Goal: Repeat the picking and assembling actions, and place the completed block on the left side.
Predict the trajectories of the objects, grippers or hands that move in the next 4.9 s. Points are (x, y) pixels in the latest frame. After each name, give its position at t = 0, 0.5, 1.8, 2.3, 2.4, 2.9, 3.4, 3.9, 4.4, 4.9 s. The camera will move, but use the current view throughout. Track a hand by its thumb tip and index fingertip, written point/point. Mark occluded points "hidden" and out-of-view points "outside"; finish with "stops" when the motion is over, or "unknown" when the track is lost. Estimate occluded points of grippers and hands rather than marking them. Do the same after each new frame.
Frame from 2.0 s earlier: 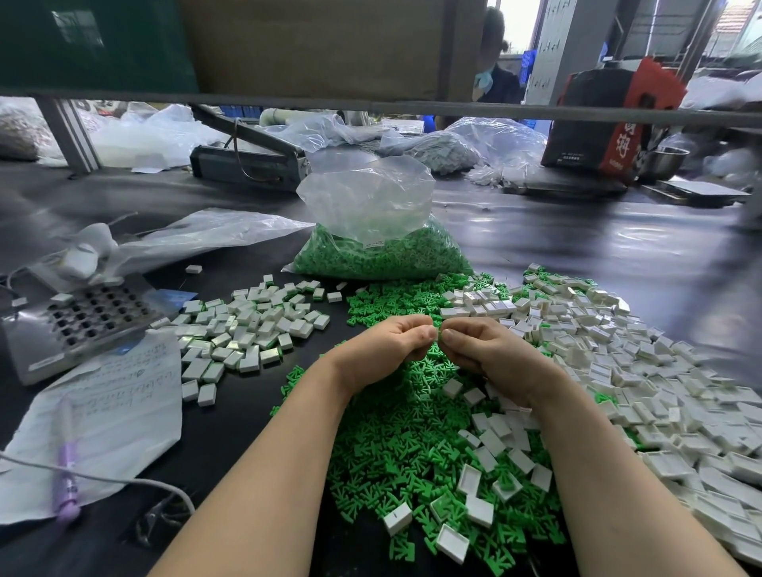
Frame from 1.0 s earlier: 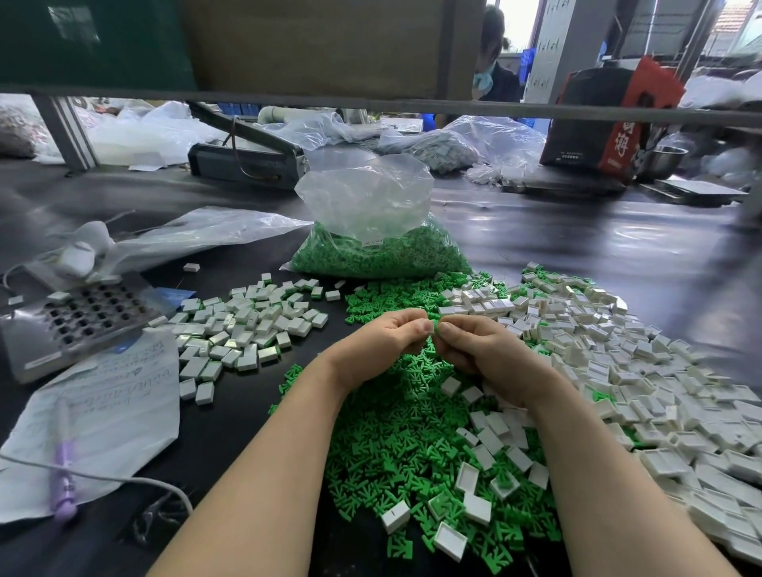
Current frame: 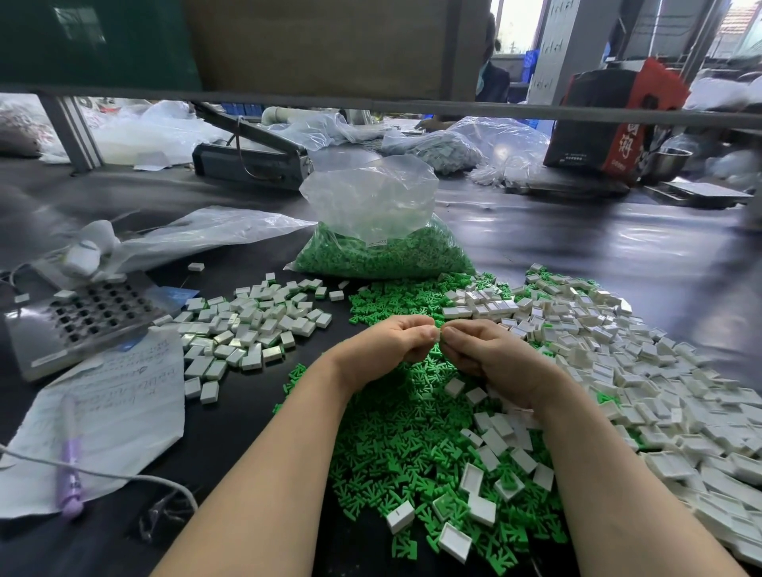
left hand: (437, 330)/(430, 345) (439, 334)/(437, 349) (446, 315)/(453, 313) (445, 314)/(445, 317) (445, 315)/(442, 318) (447, 315)/(445, 319) (449, 315)/(442, 320) (440, 314)/(440, 317) (277, 305)/(277, 304) (455, 392)/(461, 373)
right hand: (437, 332)/(449, 356) (436, 335)/(443, 359) (451, 290)/(431, 329) (442, 299)/(421, 328) (439, 299)/(419, 326) (444, 303)/(420, 320) (446, 305)/(419, 320) (441, 294)/(420, 329) (455, 317)/(455, 317) (462, 313)/(457, 307)

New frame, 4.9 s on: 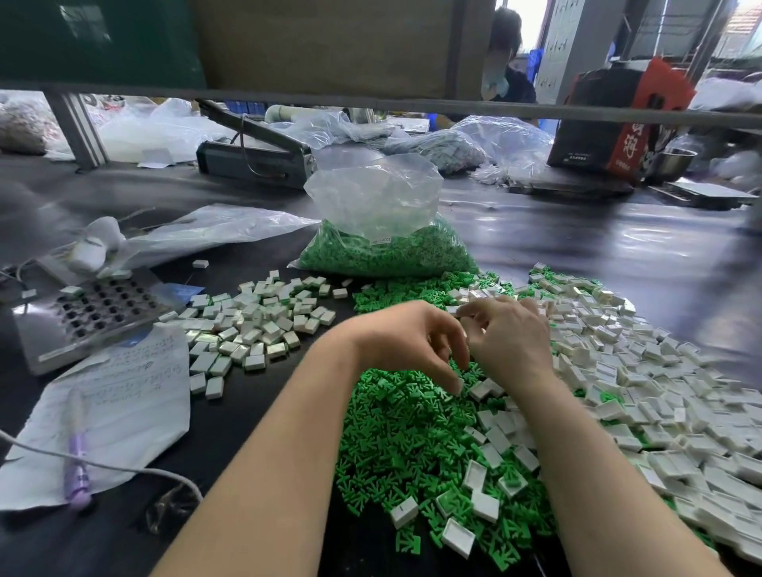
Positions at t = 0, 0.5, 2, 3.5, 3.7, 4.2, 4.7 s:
small white plastic casing: hidden hidden (429, 295) (434, 303) (431, 306) (431, 313) hidden
small green plastic clip: hidden hidden (453, 290) (443, 301) (438, 304) (440, 311) (438, 323)
left hand: (458, 390)/(464, 371) (463, 403)/(455, 382) (440, 308)/(435, 295) (437, 306)/(434, 299) (432, 303)/(427, 305) (432, 307)/(431, 328) (437, 321)/(443, 331)
right hand: (466, 312)/(461, 306) (453, 332)/(438, 317) (462, 300)/(453, 287) (440, 313)/(442, 319) (439, 310)/(437, 328) (443, 312)/(438, 335) (437, 328)/(450, 351)

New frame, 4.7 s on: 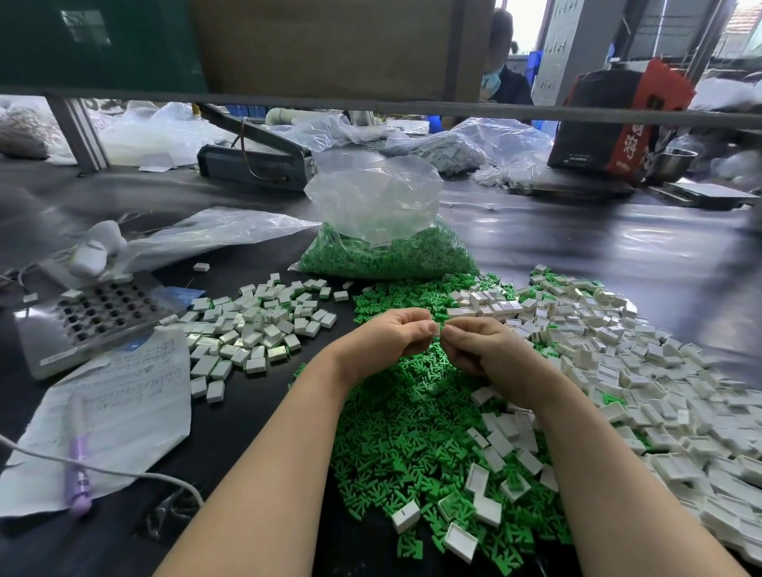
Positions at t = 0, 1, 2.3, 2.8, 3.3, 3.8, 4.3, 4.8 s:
small white plastic casing: hidden hidden hidden (431, 333) (446, 316) (452, 315) stops
small green plastic clip: (439, 326) hidden hidden hidden (452, 317) stops
left hand: (438, 324)/(444, 334) (437, 345)/(429, 356) (431, 347)/(420, 357) (432, 332)/(437, 341) (441, 318)/(445, 313) (445, 316)/(448, 309) stops
right hand: (438, 330)/(451, 354) (433, 351)/(451, 371) (429, 351)/(440, 372) (429, 338)/(434, 362) (450, 306)/(420, 345) (457, 304)/(438, 329) (452, 310)/(435, 336) (456, 308)/(441, 334)

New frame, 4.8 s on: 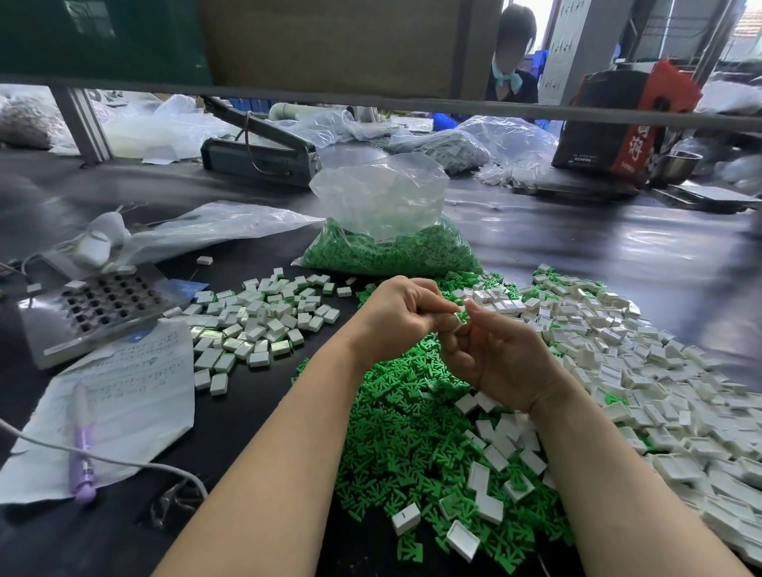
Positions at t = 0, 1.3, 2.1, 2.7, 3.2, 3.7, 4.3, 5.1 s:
small white plastic casing: (461, 313) hidden hidden (436, 301) (440, 316) (441, 321) (441, 326) hidden
small green plastic clip: (462, 316) (451, 298) (449, 310) (457, 295) (444, 317) hidden hidden (457, 306)
left hand: (452, 318)/(457, 309) (444, 295)/(443, 318) (438, 302)/(437, 324) (436, 297)/(441, 321) (438, 309)/(438, 326) (442, 319)/(437, 342) (438, 321)/(440, 344) (447, 309)/(449, 303)
right hand: (461, 306)/(445, 331) (456, 299)/(454, 322) (451, 310)/(455, 335) (457, 295)/(456, 325) (446, 316)/(454, 339) (444, 324)/(450, 349) (440, 326)/(450, 350) (461, 296)/(432, 319)

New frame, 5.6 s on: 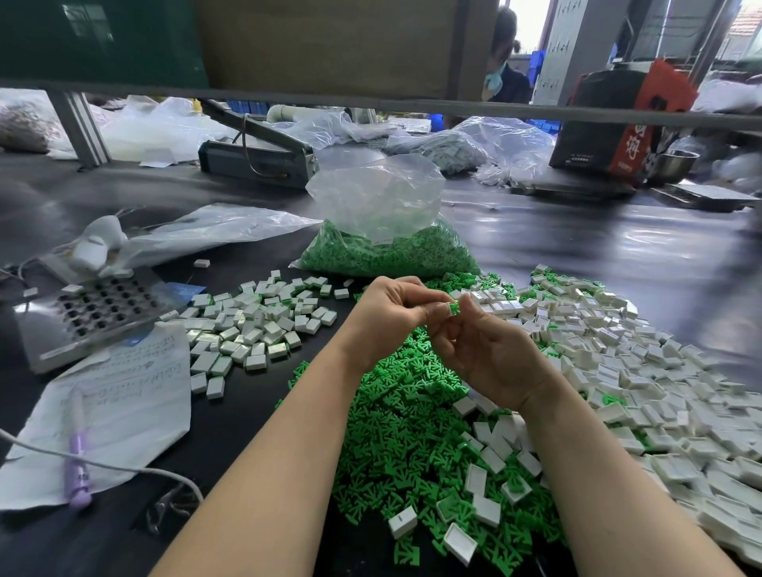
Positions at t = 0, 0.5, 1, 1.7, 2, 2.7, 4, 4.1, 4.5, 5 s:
left hand: (444, 308)/(453, 296) (444, 311)/(453, 299) (452, 313)/(459, 311) (450, 319)/(456, 310) (450, 321)/(458, 311) (430, 377)/(439, 373) (419, 356)/(413, 364) (419, 353)/(413, 363) (427, 354)/(419, 362) (431, 336)/(435, 336)
right hand: (458, 296)/(429, 320) (457, 298)/(433, 323) (456, 294)/(424, 324) (454, 301)/(440, 328) (456, 306)/(442, 329) (469, 293)/(448, 351) (443, 413)/(435, 407) (452, 416)/(445, 405) (464, 411)/(458, 385) (471, 348)/(463, 346)

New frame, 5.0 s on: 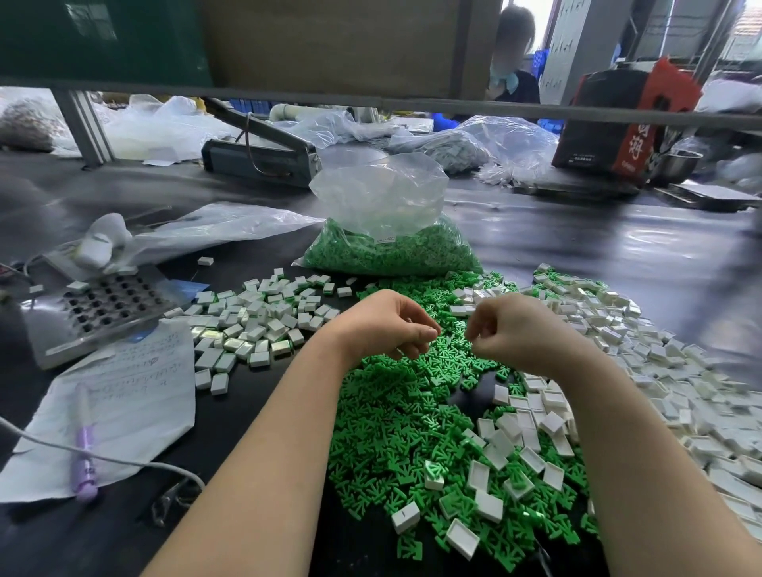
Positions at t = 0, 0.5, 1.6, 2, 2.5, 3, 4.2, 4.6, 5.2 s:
small white plastic casing: hidden (436, 305) (428, 292) (431, 289) (434, 289) (435, 292) hidden hidden hidden
small green plastic clip: hidden hidden (449, 298) (455, 286) (447, 288) (444, 292) (442, 327) hidden hidden
left hand: (433, 333)/(438, 334) (441, 312)/(437, 310) (438, 302)/(430, 290) (438, 294)/(433, 285) (435, 293)/(435, 286) (438, 298)/(436, 293) (440, 323)/(434, 340) (438, 332)/(436, 347) (441, 343)/(438, 356)
right hand: (473, 345)/(466, 344) (449, 329)/(446, 317) (456, 300)/(448, 297) (456, 295)/(453, 277) (449, 293)/(455, 288) (450, 295)/(449, 289) (441, 329)/(446, 350) (436, 337)/(444, 358) (435, 348)/(446, 365)

